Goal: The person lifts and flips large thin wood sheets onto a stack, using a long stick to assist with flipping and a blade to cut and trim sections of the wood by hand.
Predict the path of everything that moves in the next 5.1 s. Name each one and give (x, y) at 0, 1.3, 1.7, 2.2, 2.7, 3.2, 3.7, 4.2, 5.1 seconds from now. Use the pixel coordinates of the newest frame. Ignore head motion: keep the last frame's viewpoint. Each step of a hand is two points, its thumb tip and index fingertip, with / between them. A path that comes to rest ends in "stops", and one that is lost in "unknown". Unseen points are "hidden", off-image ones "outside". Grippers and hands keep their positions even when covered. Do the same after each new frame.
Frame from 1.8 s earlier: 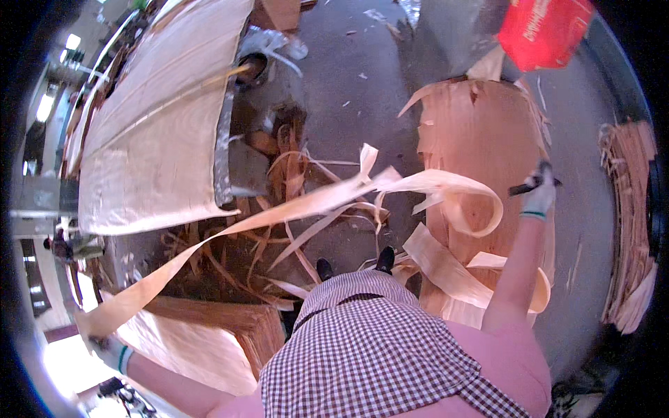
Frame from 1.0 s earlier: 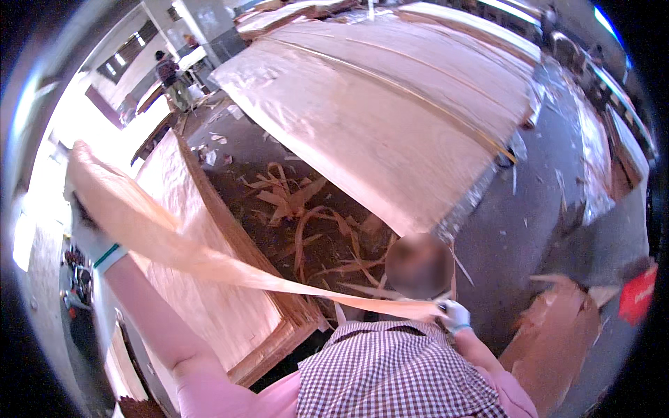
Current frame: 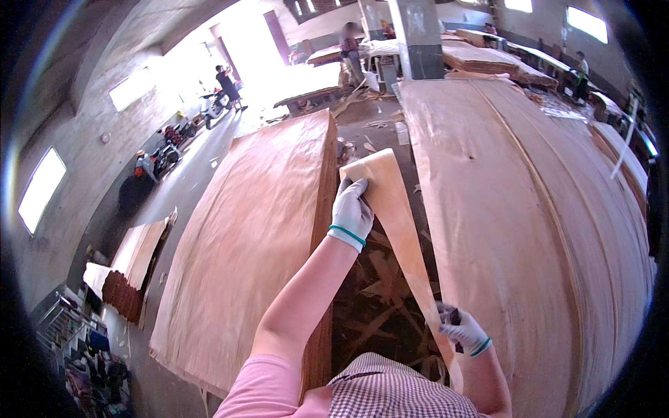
long thin wood veneer strip: (402, 235) (478, 177) (464, 170) (478, 163) (475, 156) (473, 142) (473, 142) (473, 142) (472, 154)
small black cutting knife: (452, 316) (523, 229) (481, 194) (496, 197) (497, 196) (468, 157) (470, 175) (489, 165) (488, 169)
left hand: (360, 180)/(360, 165) (461, 184)/(463, 184) (451, 186)/(453, 186) (463, 174)/(462, 178) (461, 162)/(465, 155) (460, 159)/(462, 152) (466, 171)/(471, 163) (466, 170)/(472, 165) (465, 176)/(473, 169)
right hand: (441, 329)/(440, 310) (522, 231)/(524, 228) (473, 194)/(480, 196) (493, 196)/(496, 200) (496, 195)/(499, 197) (466, 159)/(468, 165) (466, 178)/(469, 184) (491, 166)/(495, 170) (483, 173)/(489, 177)

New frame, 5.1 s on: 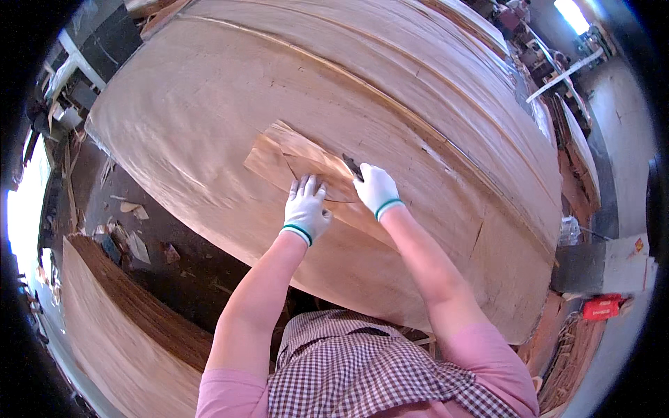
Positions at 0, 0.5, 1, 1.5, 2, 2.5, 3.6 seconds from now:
long thin wood veneer strip: (350, 204) (385, 266) (443, 371) hidden hidden hidden hidden
small black cutting knife: (353, 167) (399, 278) (476, 359) (527, 283) (533, 110) (542, 111) (474, 268)
white perforated tape strip: hidden hidden (541, 81) (541, 81) (541, 81) (563, 79) (449, 237)
left hand: (326, 208)/(325, 182) (346, 264)/(363, 241) (379, 357)/(391, 353) (419, 291)/(427, 285) (392, 232)/(397, 222) (431, 204)/(432, 197) (429, 112)/(437, 142)
right hand: (354, 183)/(363, 179) (391, 285)/(390, 283) (473, 362)/(476, 358) (535, 267)/(528, 260) (549, 99)/(542, 93) (559, 91)/(554, 85) (464, 265)/(455, 234)

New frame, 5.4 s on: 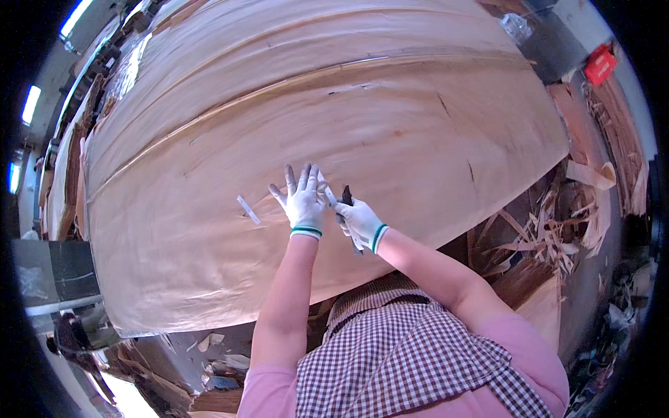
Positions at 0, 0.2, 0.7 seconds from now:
small black cutting knife: (347, 201) (365, 191) (480, 175)
white perforated tape strip: (331, 198) (351, 195) (468, 176)
left hand: (320, 185)/(312, 167) (322, 189)/(312, 171) (440, 194)/(430, 167)
right hand: (332, 204)/(335, 209) (364, 202)/(369, 203) (475, 182)/(473, 188)

